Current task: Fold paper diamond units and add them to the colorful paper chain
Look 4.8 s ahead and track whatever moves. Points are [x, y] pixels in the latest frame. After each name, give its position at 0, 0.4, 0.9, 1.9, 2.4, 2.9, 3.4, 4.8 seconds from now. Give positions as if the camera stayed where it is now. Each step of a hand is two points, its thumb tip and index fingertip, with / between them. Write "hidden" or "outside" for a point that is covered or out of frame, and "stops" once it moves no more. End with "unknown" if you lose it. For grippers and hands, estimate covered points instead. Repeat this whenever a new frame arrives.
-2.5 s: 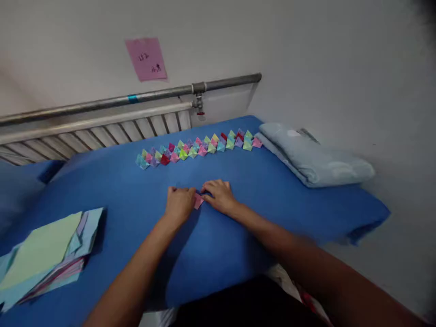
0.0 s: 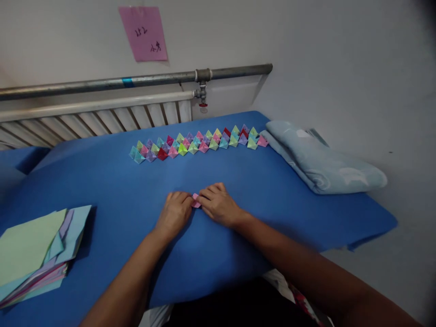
right hand: [199, 202]/[195, 200] [203, 205]/[201, 203] [204, 202]/[200, 204] [204, 200]/[202, 202] [203, 198]/[203, 199] stops

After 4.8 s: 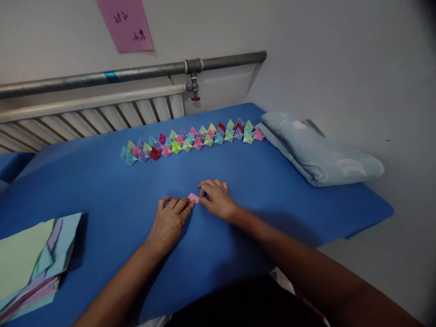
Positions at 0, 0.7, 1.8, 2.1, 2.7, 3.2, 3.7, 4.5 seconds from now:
pink folded paper: [194, 198] hidden [197, 198] [196, 197] [184, 182] [184, 188] [182, 189] [178, 189]
left hand: [183, 210]/[197, 202] [192, 206]/[200, 200] [192, 198]/[193, 199] [192, 198]/[191, 199] [185, 183]/[189, 189] [185, 186]/[187, 189] [183, 188]/[180, 192] [177, 185]/[179, 191]
right hand: [200, 196]/[202, 199] [200, 197]/[202, 199] [200, 173]/[198, 171] [201, 171]/[200, 169] [190, 181]/[189, 177] [188, 189]/[186, 186] [186, 187]/[186, 189] [186, 182]/[189, 185]

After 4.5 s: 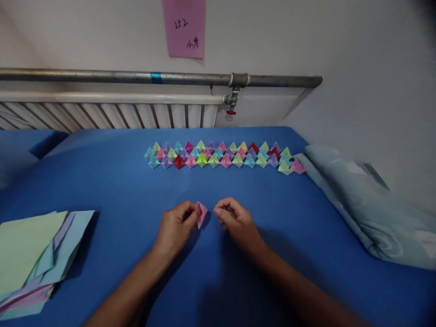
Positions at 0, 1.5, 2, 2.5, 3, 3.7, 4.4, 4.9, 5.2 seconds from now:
pink folded paper: [202, 214] [208, 211] [210, 210] [211, 210] [215, 217] [214, 222] [208, 225] stops
left hand: [201, 210]/[202, 217] [204, 207]/[204, 208] [212, 215]/[203, 204] [214, 213]/[208, 224] [221, 222]/[212, 230] [219, 221]/[214, 227] [213, 212]/[209, 223] stops
right hand: [213, 209]/[214, 213] [219, 214]/[208, 214] [212, 210]/[215, 221] [215, 210]/[217, 221] [217, 209]/[217, 218] [214, 212]/[215, 221] [210, 220]/[215, 229] [209, 222]/[213, 226] [210, 222]/[210, 214]

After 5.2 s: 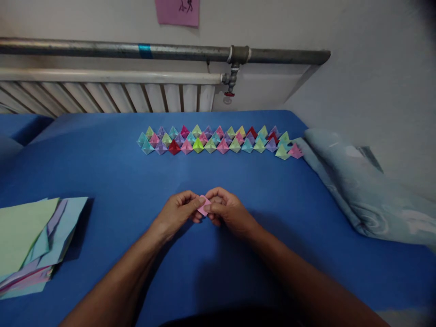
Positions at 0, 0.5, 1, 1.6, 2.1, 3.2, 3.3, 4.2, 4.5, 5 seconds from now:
pink folded paper: [204, 205] [203, 214] [208, 218] [209, 214] stops
left hand: [210, 198]/[202, 206] [197, 203]/[197, 207] [199, 215]/[207, 220] [208, 219]/[208, 219] [204, 217]/[208, 217] [203, 210]/[201, 219] [204, 210]/[201, 218] [200, 211]/[199, 218] [199, 210]/[198, 216] [203, 227]/[209, 212]
right hand: [205, 206]/[206, 198] [209, 212]/[205, 211] [215, 214]/[207, 217] [215, 219]/[209, 218] [215, 216]/[213, 221] [211, 207]/[214, 213] stops

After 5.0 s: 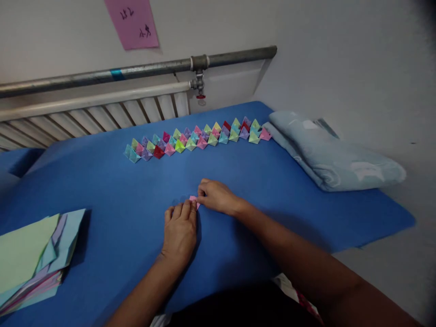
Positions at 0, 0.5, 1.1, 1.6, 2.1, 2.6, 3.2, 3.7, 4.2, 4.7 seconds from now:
pink folded paper: [194, 201] [194, 202] [194, 202] [194, 203] [194, 205] [188, 185] [191, 185] [194, 183] [192, 190] [194, 198]
left hand: [189, 212]/[195, 200] [186, 214]/[192, 201] [185, 217]/[190, 205] [189, 206]/[190, 208] [190, 202]/[192, 202] [191, 186]/[183, 189] [189, 185]/[187, 187] [194, 183]/[189, 184] [187, 191]/[191, 191] [190, 202]/[195, 201]
right hand: [197, 197]/[201, 201] [198, 198]/[199, 198] [202, 196]/[200, 198] [202, 196]/[200, 198] [199, 193]/[200, 193] [187, 187]/[191, 188] [189, 183]/[194, 181] [193, 183]/[195, 187] [194, 189]/[192, 192] [199, 202]/[197, 201]

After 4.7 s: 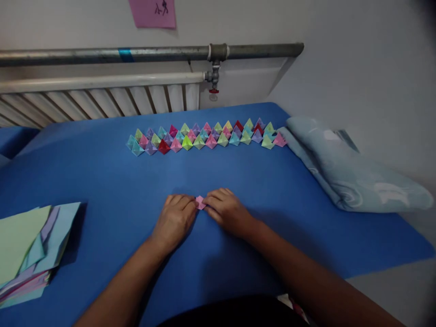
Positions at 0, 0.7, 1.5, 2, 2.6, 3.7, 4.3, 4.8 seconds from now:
left hand: [196, 207]/[201, 206] [197, 201]/[197, 206] [196, 199]/[193, 206] [198, 199]/[197, 201] [191, 215]/[199, 204] [200, 212]/[207, 203] [203, 215]/[205, 210] [195, 209]/[203, 208]
right hand: [206, 207]/[203, 206] [205, 198]/[205, 203] [203, 196]/[206, 201] [202, 197]/[208, 202] [201, 198]/[207, 202] [206, 198]/[208, 198] [206, 197]/[211, 196] [202, 200]/[199, 197]

